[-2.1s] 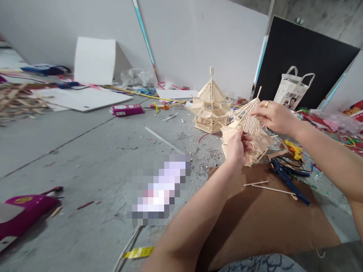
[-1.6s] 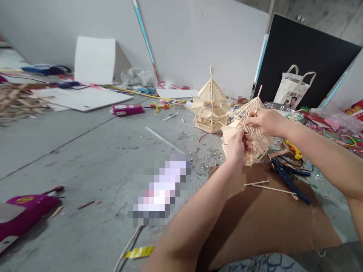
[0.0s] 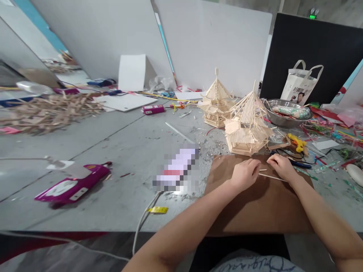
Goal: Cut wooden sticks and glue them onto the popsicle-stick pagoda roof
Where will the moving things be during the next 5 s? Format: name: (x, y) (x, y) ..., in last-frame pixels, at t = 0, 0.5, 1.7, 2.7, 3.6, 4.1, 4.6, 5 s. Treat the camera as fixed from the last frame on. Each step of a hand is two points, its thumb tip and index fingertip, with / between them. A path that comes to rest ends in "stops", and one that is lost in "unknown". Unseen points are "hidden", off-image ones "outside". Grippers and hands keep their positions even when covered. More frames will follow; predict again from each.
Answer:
blue cutting pliers: (297, 163) (297, 163) (297, 163) (292, 159) (284, 160) stops
short wooden stick: (262, 170) (262, 170) (259, 165) (251, 157) (256, 168) stops
left hand: (257, 166)/(260, 166) (255, 169)/(255, 166) (252, 168)/(250, 170) (247, 163)/(248, 161) (252, 167)/(249, 168) (250, 159)/(250, 161) (251, 165)/(252, 160) (248, 163)/(248, 158)
right hand: (269, 160)/(269, 164) (265, 163)/(271, 173) (267, 164)/(266, 166) (285, 156)/(284, 153) (275, 154)/(275, 155) (273, 153)/(273, 154) (268, 150)/(266, 150) (260, 154)/(259, 155)

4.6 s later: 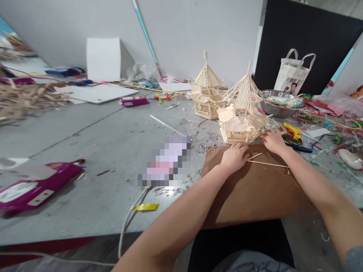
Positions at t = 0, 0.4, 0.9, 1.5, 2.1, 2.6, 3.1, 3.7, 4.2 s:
thin wooden stick: hidden hidden hidden hidden (260, 136) (247, 116) (231, 98) (219, 77) (225, 88)
left hand: (248, 155)/(249, 150) (244, 153)/(244, 148) (243, 154)/(242, 149) (247, 155)/(245, 156) (246, 152)/(247, 152) (243, 123)/(243, 127) (222, 105)/(222, 111) (203, 79)/(211, 88) (224, 99)/(225, 109)
right hand: (264, 140)/(261, 140) (255, 144)/(255, 145) (263, 137)/(260, 138) (273, 144)/(271, 145) (263, 144)/(262, 145) (248, 109)/(248, 112) (243, 91)/(243, 91) (217, 80)/(223, 88) (227, 80)/(232, 79)

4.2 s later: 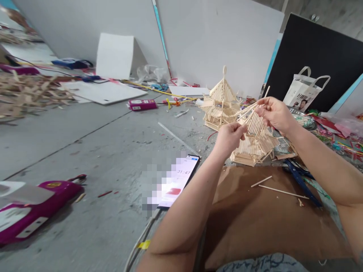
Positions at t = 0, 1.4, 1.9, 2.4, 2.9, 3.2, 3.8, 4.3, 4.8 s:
blue cutting pliers: (299, 178) (299, 178) (299, 178) (299, 178) (299, 178) (299, 178) (299, 178) (298, 174) (297, 170)
thin wooden stick: (250, 116) (249, 123) (250, 123) (250, 123) (250, 123) (250, 123) (278, 142) (290, 169) (268, 172)
left hand: (247, 126)/(247, 135) (245, 132)/(248, 139) (245, 134)/(250, 137) (245, 134)/(249, 136) (247, 134)/(250, 139) (247, 135)/(249, 139) (269, 153)/(268, 162) (288, 172)/(285, 182) (266, 177)/(264, 183)
right hand: (254, 109)/(258, 107) (255, 120)/(250, 118) (256, 120)/(251, 118) (256, 120)/(252, 118) (256, 120)/(252, 119) (258, 120)/(252, 118) (288, 134)/(281, 132) (296, 165)/(290, 164) (295, 179)/(300, 178)

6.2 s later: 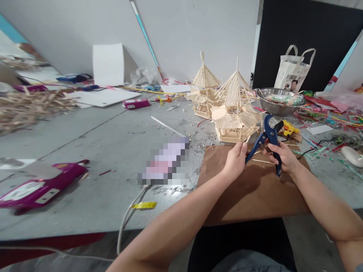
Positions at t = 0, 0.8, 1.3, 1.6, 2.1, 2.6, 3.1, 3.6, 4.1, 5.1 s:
blue cutting pliers: (269, 137) (284, 137) (293, 130) (266, 143) (262, 147) (262, 148) stops
thin wooden stick: (247, 141) (248, 143) (248, 142) (251, 144) (253, 147) stops
left hand: (248, 143)/(246, 154) (247, 146)/(247, 155) (246, 145)/(248, 149) (248, 147)/(249, 153) (251, 150)/(252, 156) (252, 151)/(254, 153) (250, 150)/(252, 150) (256, 151)/(255, 158) (257, 148)/(258, 153) (256, 150)/(253, 157)
right hand: (268, 146)/(266, 145) (284, 140)/(276, 138) (284, 139)/(281, 136) (268, 154)/(264, 139) (267, 159)/(261, 144) (265, 158)/(262, 148) (263, 159)/(262, 149) (264, 160)/(260, 146) (264, 160)/(263, 151) (264, 160)/(261, 148)

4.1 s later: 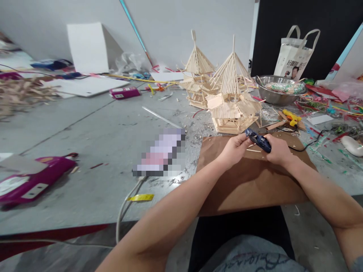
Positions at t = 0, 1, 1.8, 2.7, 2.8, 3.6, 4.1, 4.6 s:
left hand: (256, 139)/(257, 144) (256, 141)/(252, 147) (253, 139)/(256, 142) (249, 140)/(250, 142) (249, 140)/(251, 142) (255, 140)/(253, 147) (254, 139)/(254, 144) (255, 140)/(252, 148)

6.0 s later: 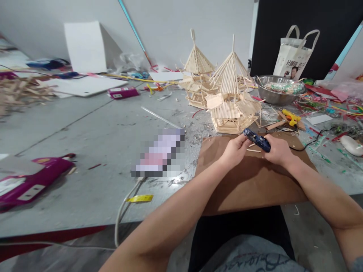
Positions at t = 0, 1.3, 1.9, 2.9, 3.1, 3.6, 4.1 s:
blue cutting pliers: (258, 140) (262, 133) (276, 131) (274, 136) stops
thin wooden stick: hidden (251, 140) (243, 130) (233, 83) (219, 74) (222, 76) (222, 76)
left hand: (252, 140)/(252, 144) (255, 140)/(253, 147) (247, 132)/(249, 132) (233, 89)/(233, 96) (218, 84)/(216, 94) (216, 87)/(216, 95) (219, 87)/(218, 94)
right hand: (263, 150)/(262, 143) (265, 142)/(267, 134) (270, 135)/(283, 128) (228, 70)/(235, 77) (221, 67)/(228, 69) (236, 69)/(239, 70) (234, 72)/(236, 65)

